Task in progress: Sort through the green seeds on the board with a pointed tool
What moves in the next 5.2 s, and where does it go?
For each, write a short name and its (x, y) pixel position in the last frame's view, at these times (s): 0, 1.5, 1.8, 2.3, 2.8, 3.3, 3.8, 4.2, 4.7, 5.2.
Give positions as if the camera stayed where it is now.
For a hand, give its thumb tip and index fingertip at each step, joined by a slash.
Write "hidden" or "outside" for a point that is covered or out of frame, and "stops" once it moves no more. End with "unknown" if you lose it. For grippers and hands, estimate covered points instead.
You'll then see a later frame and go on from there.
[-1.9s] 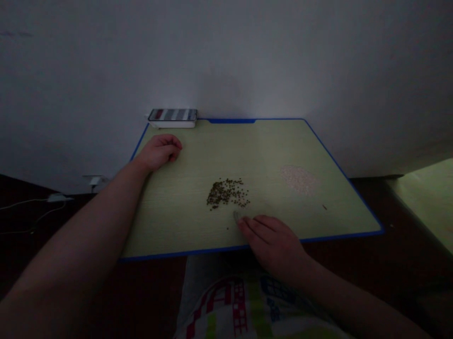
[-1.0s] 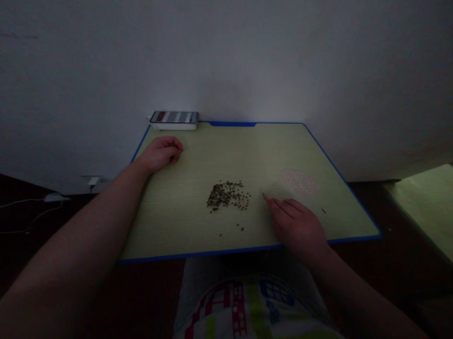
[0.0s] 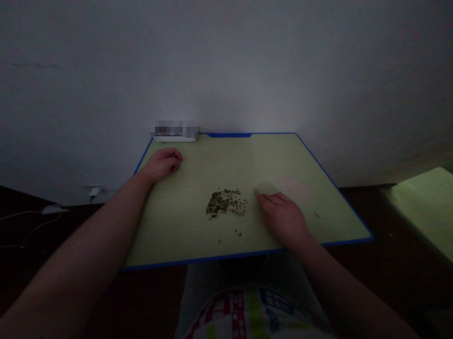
small clear plastic pointed scraper: (257, 193) (250, 225) (249, 222) (246, 226) (244, 234) (250, 224) (244, 229) (248, 227) (254, 237) (243, 241)
right hand: (266, 205)/(255, 197) (267, 233)/(252, 229) (267, 233)/(252, 227) (266, 238)/(250, 232) (261, 245)/(248, 241) (268, 237)/(253, 231) (265, 240)/(247, 236) (268, 240)/(251, 235) (272, 251)/(255, 246) (267, 257)/(246, 250)

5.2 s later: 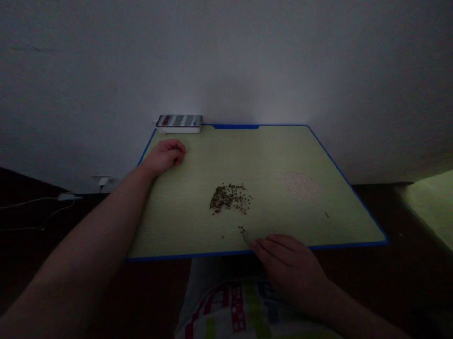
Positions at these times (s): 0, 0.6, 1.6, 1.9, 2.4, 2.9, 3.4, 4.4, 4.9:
small clear plastic pointed scraper: (247, 238) (250, 236) (239, 233) (256, 229) (248, 236) (257, 220) (241, 240) (265, 206) (248, 221)
right hand: (271, 256)/(250, 248) (269, 251)/(253, 245) (254, 253)/(239, 243) (270, 248)/(257, 238) (267, 252)/(251, 245) (271, 237)/(256, 229) (260, 257)/(244, 250) (277, 220)/(265, 212) (265, 234)/(251, 228)

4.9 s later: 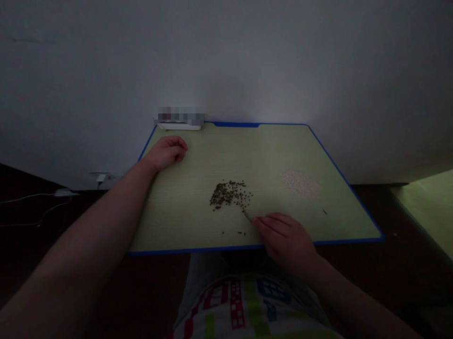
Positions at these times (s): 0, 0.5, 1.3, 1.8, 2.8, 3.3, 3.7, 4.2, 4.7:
small clear plastic pointed scraper: (248, 217) (240, 216) (262, 206) (261, 190) (262, 208) (260, 208) (258, 217) (263, 208) (253, 219)
right hand: (264, 229)/(250, 223) (257, 226)/(242, 220) (277, 219)/(264, 213) (275, 200)/(262, 193) (276, 217)/(261, 210) (275, 218)/(258, 210) (273, 226)/(259, 221) (276, 221)/(262, 214) (270, 228)/(256, 222)

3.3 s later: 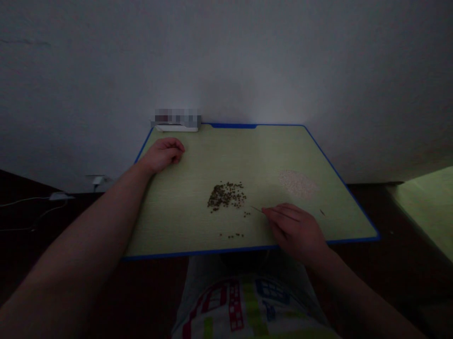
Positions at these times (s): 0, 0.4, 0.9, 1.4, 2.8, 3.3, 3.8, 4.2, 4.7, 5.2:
small clear plastic pointed scraper: (258, 209) (256, 219) (260, 209) (251, 221) (246, 229) (251, 217) (246, 225) (244, 226) (232, 222) (267, 200)
right hand: (272, 219)/(256, 212) (271, 227)/(256, 222) (274, 222)/(260, 215) (267, 230)/(254, 224) (263, 242)/(247, 238) (268, 229)/(252, 224) (264, 234)/(245, 228) (263, 236)/(245, 232) (242, 238)/(231, 230) (276, 211)/(266, 204)

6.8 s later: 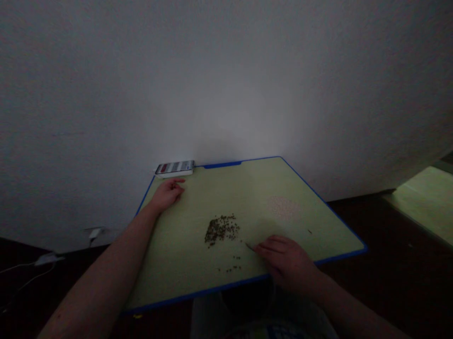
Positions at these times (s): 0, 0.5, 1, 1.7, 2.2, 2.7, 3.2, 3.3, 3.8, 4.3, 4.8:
small clear plastic pointed scraper: (251, 247) (250, 241) (243, 252) (247, 234) (236, 249) (245, 235) (240, 240) (240, 241) (243, 251) (241, 248) (238, 247)
left hand: (185, 190)/(186, 183) (182, 191)/(179, 188) (183, 191)/(180, 190) (183, 190)/(176, 192) stops
right hand: (269, 257)/(251, 249) (266, 251)/(251, 244) (256, 267)/(242, 260) (261, 243)/(247, 237) (250, 260)/(237, 255) (259, 246)/(247, 239) (254, 250)/(242, 244) (255, 251)/(242, 245) (258, 259)/(244, 254) (256, 258)/(241, 252) (253, 258)/(237, 252)

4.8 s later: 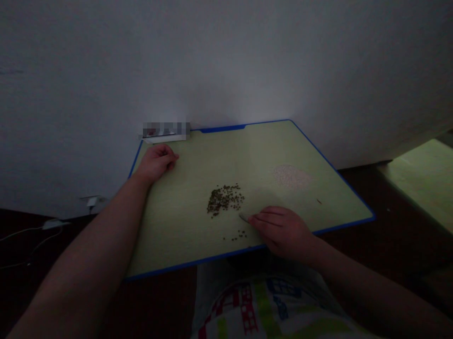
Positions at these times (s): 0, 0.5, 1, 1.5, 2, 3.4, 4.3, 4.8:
small clear plastic pointed scraper: (244, 218) (243, 218) (241, 220) (240, 215) (252, 206) (257, 218) (240, 239) (255, 245)
right hand: (261, 228)/(243, 223) (260, 227)/(243, 222) (260, 228)/(244, 225) (254, 227)/(241, 220) (267, 217)/(253, 211) (273, 223)/(257, 219) (247, 231)/(238, 237) (266, 241)/(255, 246)

